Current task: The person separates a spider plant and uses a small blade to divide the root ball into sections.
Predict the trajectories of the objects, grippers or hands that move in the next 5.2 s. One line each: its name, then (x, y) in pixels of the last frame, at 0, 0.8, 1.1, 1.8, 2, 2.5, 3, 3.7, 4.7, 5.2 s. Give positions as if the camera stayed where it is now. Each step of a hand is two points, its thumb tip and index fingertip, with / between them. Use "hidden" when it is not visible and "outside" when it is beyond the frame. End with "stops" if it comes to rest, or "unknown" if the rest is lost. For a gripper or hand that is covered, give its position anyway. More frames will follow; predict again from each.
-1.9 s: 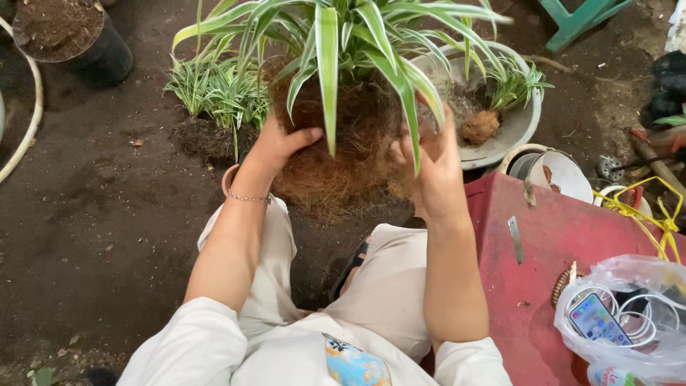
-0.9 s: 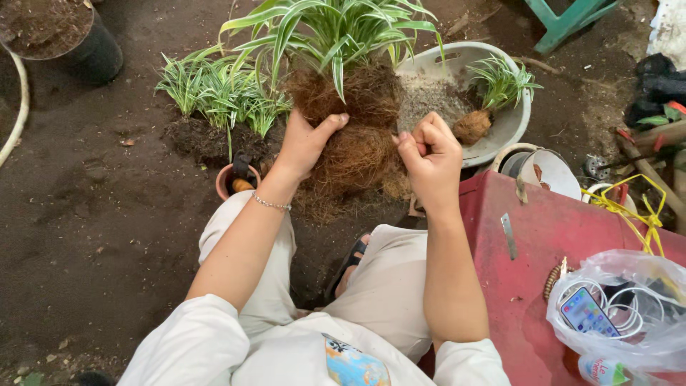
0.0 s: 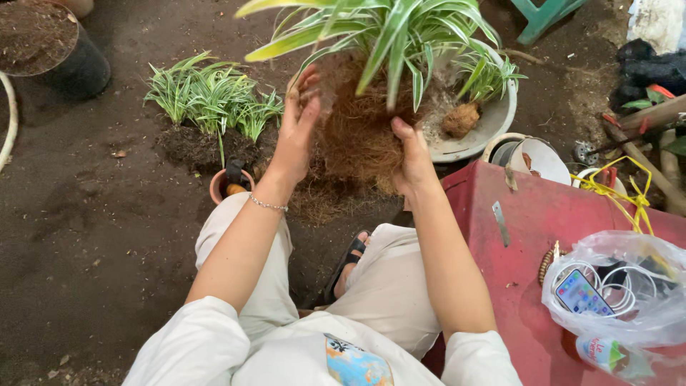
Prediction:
large spider plant with fiber-wrapped root ball: (370, 73) (377, 70) (363, 71) (367, 71) (392, 71) (416, 86) (436, 101) (438, 94) (416, 67) (412, 73)
left hand: (325, 105)/(314, 70) (306, 103)/(334, 93) (309, 105)/(336, 98) (314, 106)/(343, 101) (332, 107)/(330, 98) (352, 124)/(337, 95) (345, 131)/(333, 101) (379, 160)/(354, 114) (373, 143)/(339, 108) (374, 150)/(322, 82)
right hand: (395, 122)/(393, 108) (374, 126)/(403, 121) (353, 132)/(385, 124) (363, 138)/(379, 115) (401, 125)/(437, 103) (431, 107)/(438, 87) (432, 115)/(456, 93) (447, 101)/(451, 86) (381, 132)/(424, 98) (397, 125)/(426, 100)

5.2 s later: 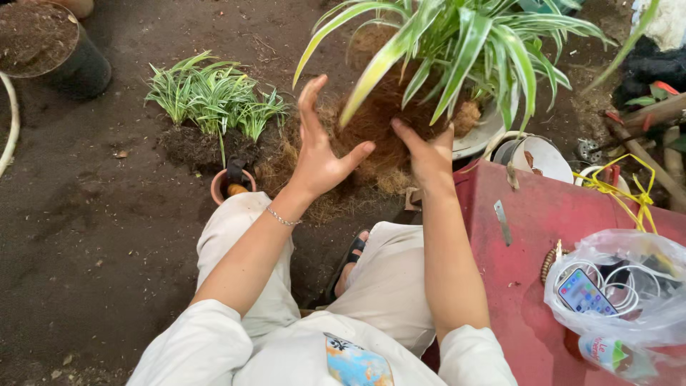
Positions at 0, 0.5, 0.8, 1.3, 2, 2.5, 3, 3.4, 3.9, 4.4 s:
large spider plant with fiber-wrapped root ball: (413, 73) (393, 74) (385, 86) (371, 91) (369, 93) (362, 89) (364, 98) (363, 99) (366, 98) (372, 95)
left hand: (375, 149)/(324, 81) (381, 139)/(353, 81) (359, 128)/(348, 99) (350, 127)/(354, 119) (352, 136)/(340, 101) (344, 126)/(339, 112) (337, 132)/(348, 128) (335, 125)/(348, 111) (338, 141)/(348, 125) (350, 126)/(348, 112)
right hand: (397, 125)/(427, 100) (368, 142)/(379, 117) (371, 156)/(378, 131) (379, 163)/(387, 129) (411, 126)/(421, 108) (365, 156)/(390, 126) (369, 165)/(389, 141) (375, 161)/(393, 155) (376, 161)/(388, 152) (400, 133)/(403, 115)

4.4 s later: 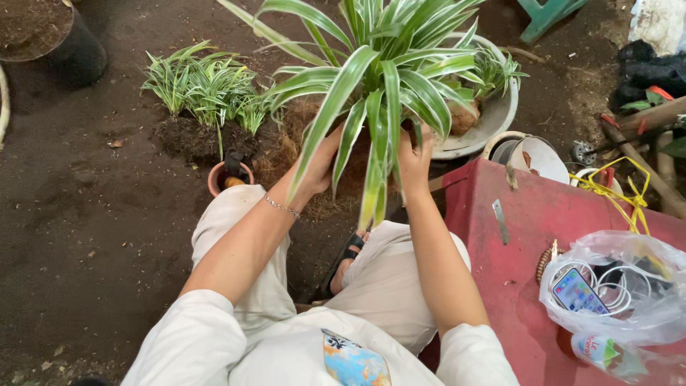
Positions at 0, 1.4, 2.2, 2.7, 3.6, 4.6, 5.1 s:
large spider plant with fiber-wrapped root ball: (375, 91) (393, 99) (341, 85) (354, 86) (363, 77) (375, 86) (370, 94)
left hand: (352, 122)/(350, 108) (376, 157)/(371, 117) (363, 133)/(358, 119) (371, 131)/(338, 102) (324, 87)/(325, 77) (326, 105)/(330, 91) (319, 98)/(359, 106)
right hand: (402, 131)/(405, 112) (418, 111)/(411, 102) (402, 120)/(386, 103) (412, 126)/(390, 103) (411, 106)/(374, 100) (407, 111)/(374, 101) (417, 103)/(391, 96)

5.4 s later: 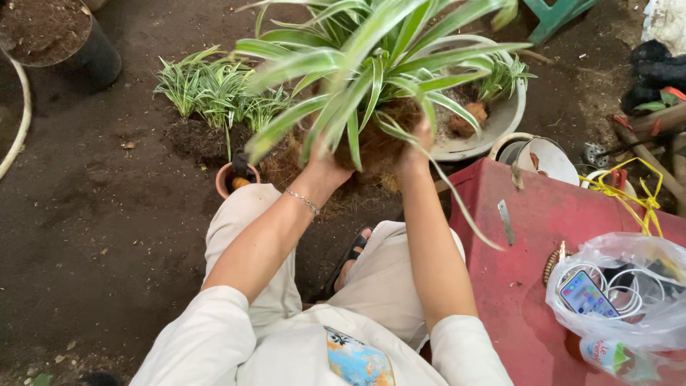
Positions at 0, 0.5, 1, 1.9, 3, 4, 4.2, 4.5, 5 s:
large spider plant with fiber-wrapped root ball: (375, 88) (380, 87) (395, 93) (389, 93) (410, 73) (388, 94) (383, 93) (391, 97) (388, 90)
left hand: (318, 108)/(354, 106) (336, 121)/(348, 116) (344, 123)/(360, 120) (327, 120)/(350, 122) (336, 101)/(333, 79) (357, 154)/(346, 85) (356, 152)/(353, 98) (362, 157)/(366, 107) (363, 163)/(351, 91)
right hand: (421, 106)/(411, 101) (416, 127)/(417, 117) (406, 127)/(386, 108) (412, 136)/(400, 119) (376, 138)/(405, 127) (390, 152)/(373, 143) (387, 154)/(372, 149) (398, 151)/(380, 147) (411, 145)/(387, 124)

